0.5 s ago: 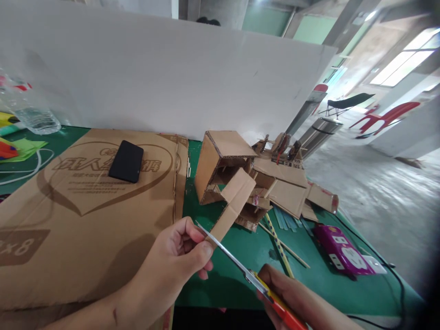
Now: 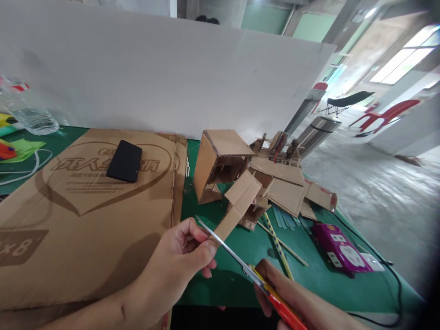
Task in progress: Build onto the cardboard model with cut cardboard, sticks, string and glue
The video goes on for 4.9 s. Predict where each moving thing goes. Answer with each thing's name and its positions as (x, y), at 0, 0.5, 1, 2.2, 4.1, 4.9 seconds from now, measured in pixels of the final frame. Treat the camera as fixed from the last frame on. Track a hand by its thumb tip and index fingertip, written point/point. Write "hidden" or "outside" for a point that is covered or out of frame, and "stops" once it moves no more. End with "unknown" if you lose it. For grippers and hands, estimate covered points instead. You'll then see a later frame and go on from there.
notched cardboard strip: (237, 204) (237, 203) (237, 206) (237, 237) stops
tiny cardboard piece: hidden hidden hidden (204, 246) (224, 228) (229, 228)
left hand: (226, 244)/(204, 247) (228, 241)/(204, 245) (230, 244)/(203, 247) (223, 248)/(201, 252) (238, 234)/(227, 217) (242, 232)/(232, 218)

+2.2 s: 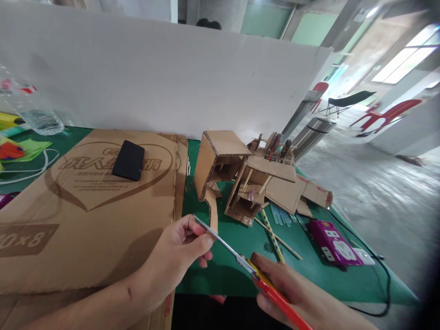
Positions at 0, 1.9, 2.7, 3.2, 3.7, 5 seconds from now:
red and yellow scissors: (250, 269) hidden hidden (259, 274) (257, 275) (261, 274)
tiny cardboard piece: (204, 236) (222, 220) (226, 220) (221, 226) (221, 227) (224, 229)
left hand: (221, 237)/(201, 241) (235, 225)/(225, 211) (238, 222)/(229, 212) (235, 230)/(223, 216) (235, 231)/(218, 219) (240, 234)/(234, 226)

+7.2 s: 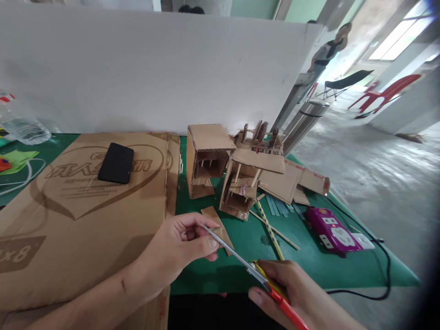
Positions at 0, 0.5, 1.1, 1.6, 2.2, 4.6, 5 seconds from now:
red and yellow scissors: (258, 275) (257, 272) (257, 255) (221, 230) (207, 218) (217, 226) (217, 226)
tiny cardboard piece: (209, 233) (210, 232) (196, 214) (196, 213) hidden hidden hidden
flat-roofed cardboard model: (208, 159) (208, 159) (208, 159) (208, 159) (208, 159) (174, 209) (180, 211)
left hand: (226, 243)/(221, 232) (225, 239)/(224, 231) (199, 209)/(195, 213) (202, 212)/(196, 208) (192, 206)/(184, 216) (150, 150)/(143, 169) (158, 170)/(153, 186)
right hand: (245, 291)/(262, 302) (244, 284)/(258, 298) (247, 265)/(267, 272) (230, 242)/(230, 238) (214, 232)/(210, 227) (205, 223)/(209, 215) (209, 225)/(209, 218)

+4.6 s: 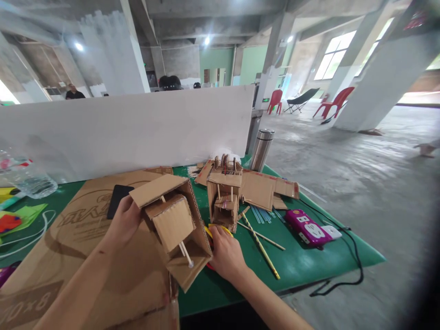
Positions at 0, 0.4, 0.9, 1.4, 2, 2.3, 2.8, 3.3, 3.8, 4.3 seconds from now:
flat-roofed cardboard model: (175, 229) (178, 230) (180, 223) (181, 226) (183, 226) (182, 226) (180, 225) (177, 216) (177, 225) (176, 227)
left hand: (154, 191)/(150, 204) (161, 203)/(158, 215) (166, 202)/(170, 182) (172, 204)/(166, 187) (173, 209)/(166, 186) (171, 203)/(165, 187) (160, 199)/(164, 187) (156, 195)/(156, 181) (159, 200)/(163, 187) (157, 203)/(161, 192)
right hand: (205, 243)/(207, 235) (208, 244)/(208, 238) (207, 241)/(209, 236) (207, 243)/(209, 239) (208, 244)/(209, 239) (208, 244)/(209, 239) (206, 243)/(209, 238) (206, 242)/(208, 237) (209, 248)/(208, 236) (270, 191)/(271, 192)

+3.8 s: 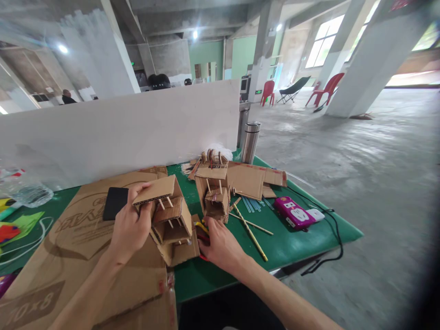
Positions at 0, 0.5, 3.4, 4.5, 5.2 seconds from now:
flat-roofed cardboard model: (166, 220) (166, 222) (166, 220) (173, 216) (174, 215)
cardboard model with discs and sticks: (214, 189) (214, 189) (195, 198) (205, 175) (205, 175)
flat cardboard panel with red tape: (252, 181) (251, 180) (168, 169) stops
left hand: (147, 199)/(151, 186) (145, 202)/(150, 191) (148, 201)/(150, 189) (158, 204)/(158, 187) (158, 205)/(157, 187)
right hand: (201, 240)/(200, 229) (258, 182)/(260, 183) (171, 196)/(170, 184) (214, 185)/(216, 175) (188, 232)/(191, 207)

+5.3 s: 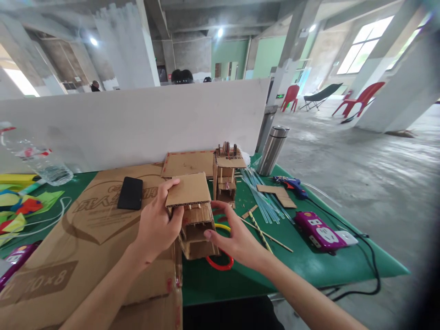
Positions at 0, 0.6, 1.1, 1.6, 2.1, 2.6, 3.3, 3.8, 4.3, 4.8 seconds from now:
tiny cardboard piece: hidden hidden hidden hidden hidden hidden (197, 172) (203, 173) (219, 164) (219, 165)
left hand: (177, 202)/(177, 182) (179, 203)/(181, 183) (180, 204)/(182, 184) (179, 203)/(182, 183) (183, 210)/(184, 187) (157, 183)/(170, 173) (200, 173)/(215, 164) (203, 174)/(218, 151) (199, 161)/(211, 146) (192, 169)/(198, 157)
right hand: (205, 231)/(209, 206) (209, 229)/(210, 205) (210, 229)/(212, 205) (210, 232)/(211, 209) (211, 234)/(212, 207) (211, 236)/(211, 211) (234, 219)/(230, 195) (206, 172)/(202, 169) (224, 161)/(223, 164) (221, 165)/(218, 164)

